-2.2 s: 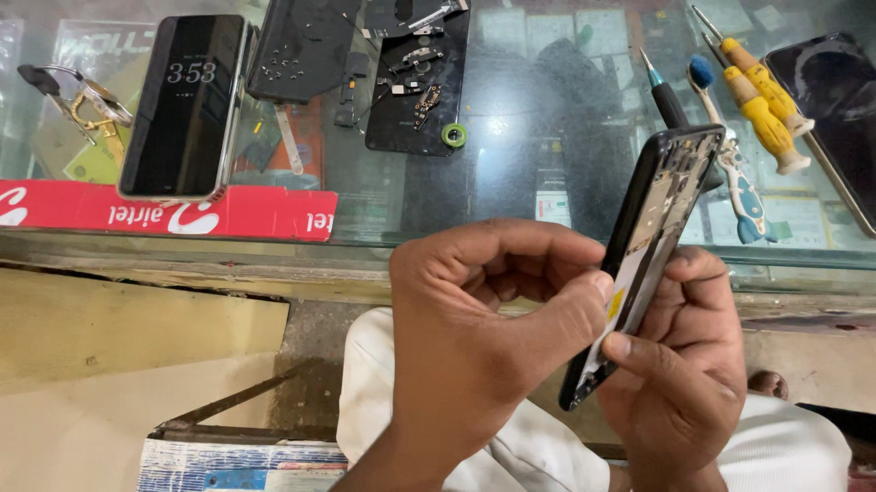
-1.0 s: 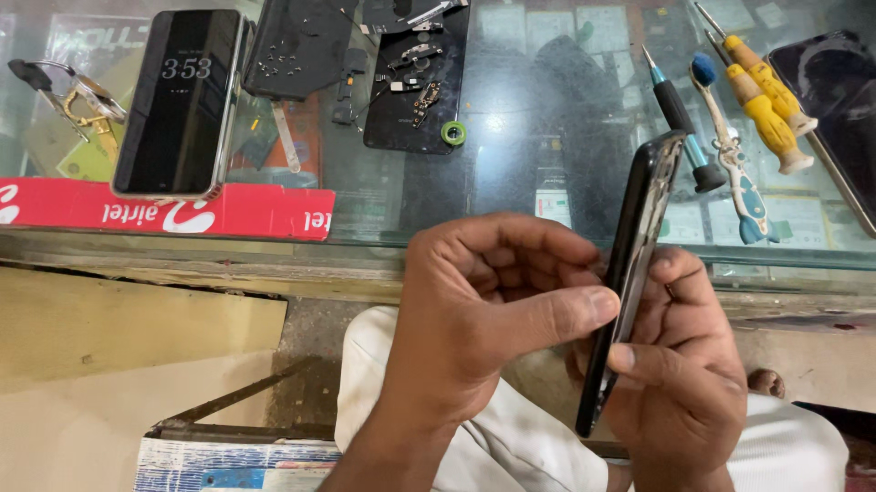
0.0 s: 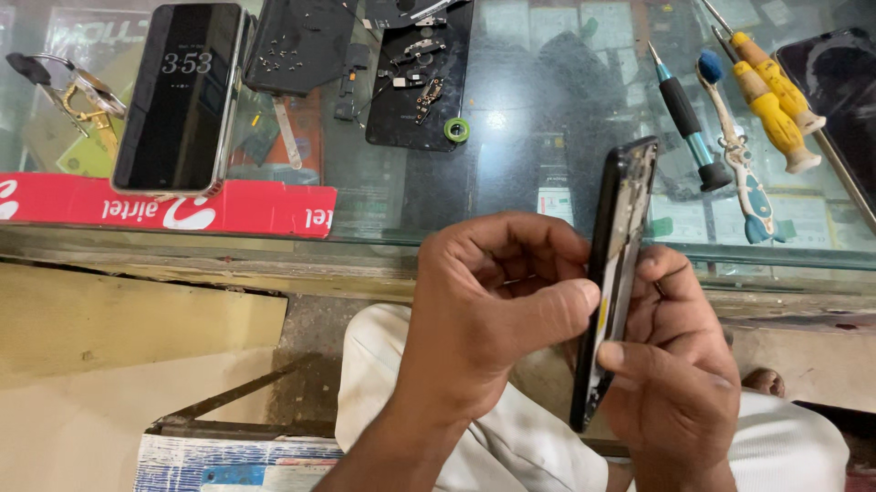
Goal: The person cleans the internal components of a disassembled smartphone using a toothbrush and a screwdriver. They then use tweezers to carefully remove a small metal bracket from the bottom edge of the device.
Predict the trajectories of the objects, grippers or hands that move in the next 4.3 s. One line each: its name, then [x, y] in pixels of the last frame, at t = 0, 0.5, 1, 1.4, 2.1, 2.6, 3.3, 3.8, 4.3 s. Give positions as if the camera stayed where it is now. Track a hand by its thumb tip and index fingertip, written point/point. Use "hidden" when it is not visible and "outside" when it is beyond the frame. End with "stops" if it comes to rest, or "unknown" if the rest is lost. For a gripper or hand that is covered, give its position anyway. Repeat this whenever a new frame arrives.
black smartphone with exposed internals: [615, 277] [635, 250] [667, 258] [660, 263] [664, 244] [640, 87] [620, 99] [598, 124] [604, 132]
left hand: [587, 288]/[582, 255] [559, 256]/[562, 238] [566, 265]/[567, 242] [565, 266]/[564, 254] [579, 250]/[576, 227] [557, 125]/[536, 86] [601, 151]/[552, 67] [626, 181]/[544, 15] [633, 196]/outside
right hand: [617, 349]/[640, 268] [608, 336]/[679, 276] [614, 339]/[721, 301] [628, 349]/[718, 307] [622, 318]/[720, 276] [583, 162]/[682, 129] [632, 138]/[651, 61] [626, 154]/[559, 109] [672, 141]/[563, 110]

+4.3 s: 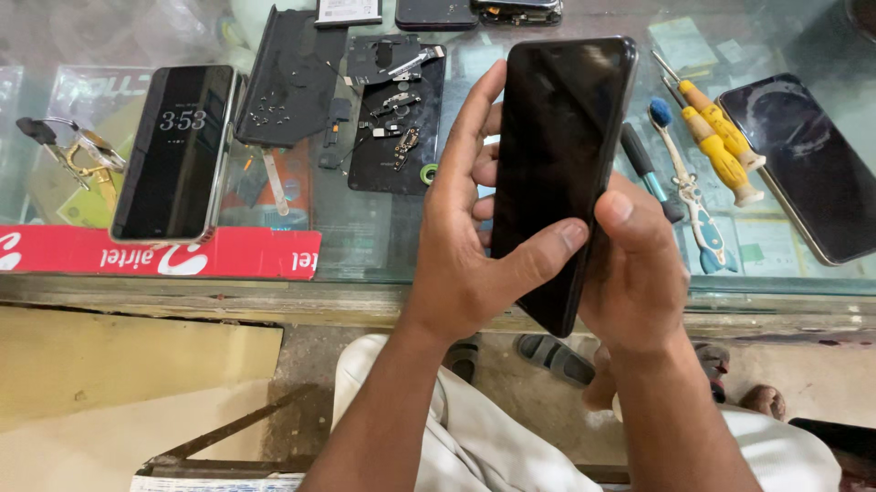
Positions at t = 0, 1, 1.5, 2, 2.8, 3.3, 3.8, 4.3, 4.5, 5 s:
black smartphone with exposed internals: [558, 180] [565, 181] [517, 173] [484, 171] [489, 162] [498, 162] [507, 153] [512, 155] [508, 155] [504, 161]
black-tipped metal tweezers: [271, 175] [271, 175] [271, 175] [271, 175] [271, 175] [271, 175] [271, 175] [271, 175] [259, 184] outside
left hand: [583, 240]/[498, 67] [585, 259]/[515, 77] [535, 237]/[494, 84] [487, 172]/[477, 79] [504, 164]/[473, 69] [512, 162]/[482, 66] [525, 154]/[490, 71] [535, 142]/[491, 75] [531, 138]/[488, 70] [530, 153]/[482, 79]
right hand: [616, 190]/[525, 158] [609, 193]/[541, 133] [545, 437]/[561, 406] [542, 458]/[555, 432] [550, 490]/[562, 471] [535, 476]/[543, 463] outside [314, 290]/[300, 228] [277, 279]/[263, 213] outside/[198, 485]

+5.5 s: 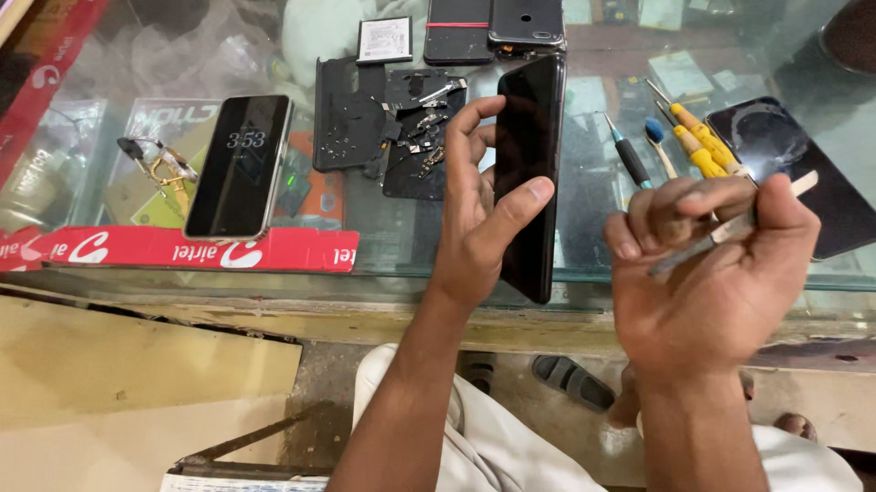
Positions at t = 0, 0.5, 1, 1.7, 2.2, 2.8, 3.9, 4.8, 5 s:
black smartphone with exposed internals: [530, 175] [527, 171] [524, 171] [532, 175] [504, 181] [506, 181] [482, 181] [490, 180] [495, 179]
black-tipped metal tweezers: [732, 225] [648, 207] [658, 231] [654, 230] [657, 229] [651, 232] stops
left hand: [543, 187]/[498, 104] [558, 183]/[489, 107] [552, 184]/[488, 112] [562, 189]/[499, 109] [502, 164]/[482, 121] [512, 184]/[483, 118] [456, 168]/[481, 140] [483, 172]/[483, 130] [492, 184]/[488, 131]
right hand: [770, 204]/[702, 227] [670, 210]/[650, 184] [628, 211]/[619, 196] [599, 189]/[614, 189] [616, 198]/[599, 182] [605, 204]/[591, 194] [605, 204]/[588, 191] stops

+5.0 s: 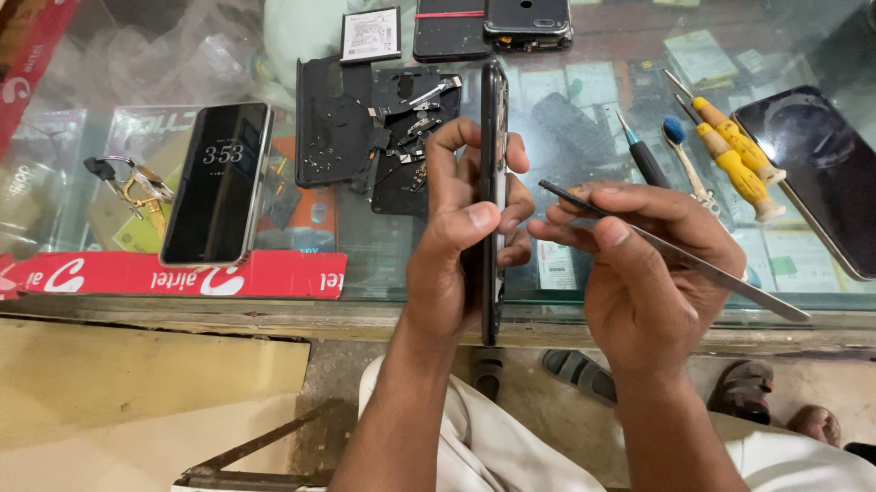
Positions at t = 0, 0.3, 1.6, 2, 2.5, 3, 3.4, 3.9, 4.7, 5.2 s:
black smartphone with exposed internals: [493, 200] [490, 203] [480, 200] [478, 193] [478, 195] [507, 209] stops
black-tipped metal tweezers: [673, 251] [674, 250] [666, 239] [655, 363] [646, 326] [603, 307] [600, 310] [604, 301] [613, 320] [618, 300]
left hand: [489, 210]/[485, 141] [490, 216]/[485, 133] [469, 193]/[480, 130] [466, 183]/[473, 122] [458, 173]/[476, 114] [459, 180]/[527, 113] [507, 198]/[524, 132] [498, 192]/[513, 123] [501, 197]/[510, 129] [500, 200]/[506, 131]
right hand: [616, 221]/[602, 203] [615, 220]/[601, 202] [605, 208]/[609, 200] [687, 366]/[666, 332] [657, 358]/[665, 336] [606, 326]/[583, 337] [599, 320]/[581, 356] [605, 319]/[586, 357] [618, 332]/[602, 370] [622, 318]/[601, 357]

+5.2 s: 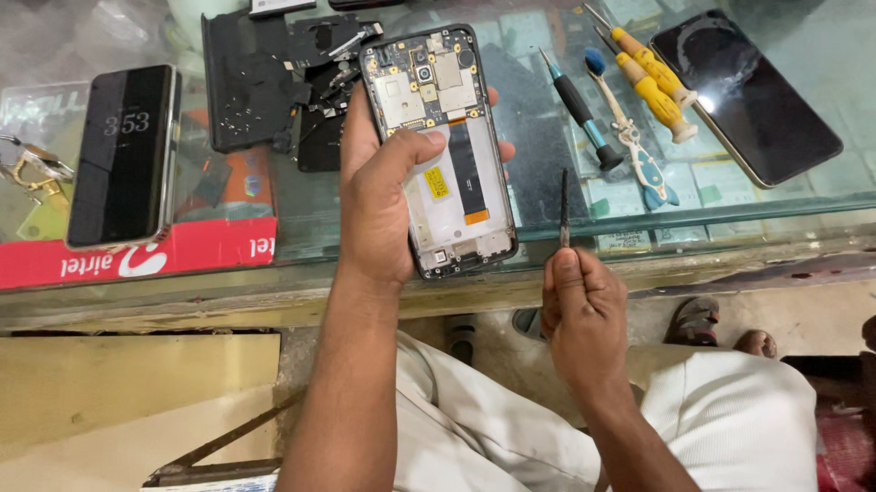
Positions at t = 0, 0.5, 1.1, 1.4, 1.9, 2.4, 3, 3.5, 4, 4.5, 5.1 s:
black-tipped metal tweezers: [564, 241] [575, 277] [561, 240] [560, 255] [569, 242] [564, 257] [570, 243] [568, 251] [570, 299] [565, 252] [561, 249]
right hand: [568, 258]/[553, 297] [570, 294]/[566, 292] [569, 252]/[546, 285] [571, 265]/[551, 302] [576, 255]/[553, 291] [572, 271]/[553, 307] [580, 252]/[559, 294] [579, 262]/[563, 303] [585, 300]/[552, 325] [569, 253]/[548, 284] [569, 266]/[547, 299]

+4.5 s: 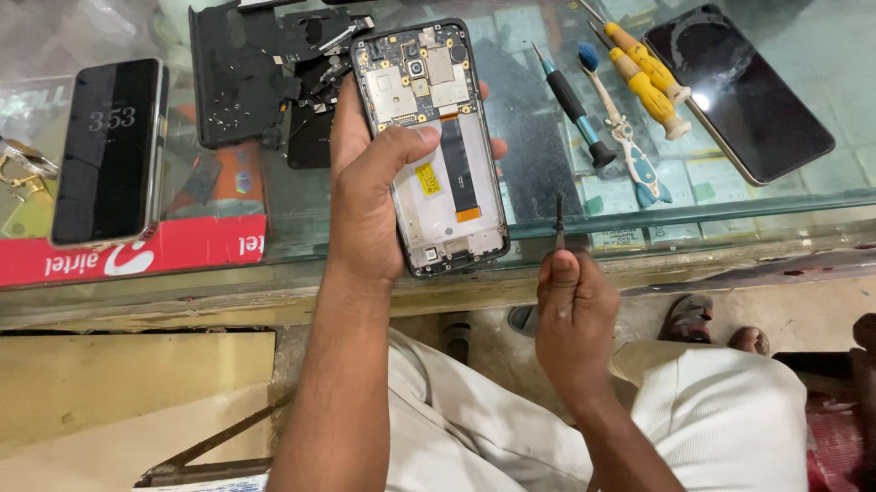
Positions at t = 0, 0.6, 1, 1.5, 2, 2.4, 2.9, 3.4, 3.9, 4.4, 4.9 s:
black-tipped metal tweezers: [560, 250] [556, 247] [557, 260] [547, 244] [543, 256] [539, 287] [548, 242] [550, 253] [549, 241] [551, 251] [478, 261]
left hand: [425, 135]/[422, 61] [424, 131]/[424, 54] [425, 136]/[421, 58] [428, 155]/[428, 57] [424, 158]/[423, 61] [425, 148]/[434, 35] [427, 145]/[431, 57] [424, 150]/[425, 59] [425, 146]/[429, 56] [427, 151]/[424, 55] [383, 66]/[422, 41]
right hand: [564, 252]/[543, 283] [564, 264]/[541, 297] [564, 270]/[541, 308] [555, 254]/[529, 271] [547, 264]/[529, 296] [546, 273]/[532, 305] [554, 245]/[530, 254] [548, 265]/[535, 292] [562, 248]/[529, 257] [556, 267]/[539, 300] [488, 280]/[469, 306]

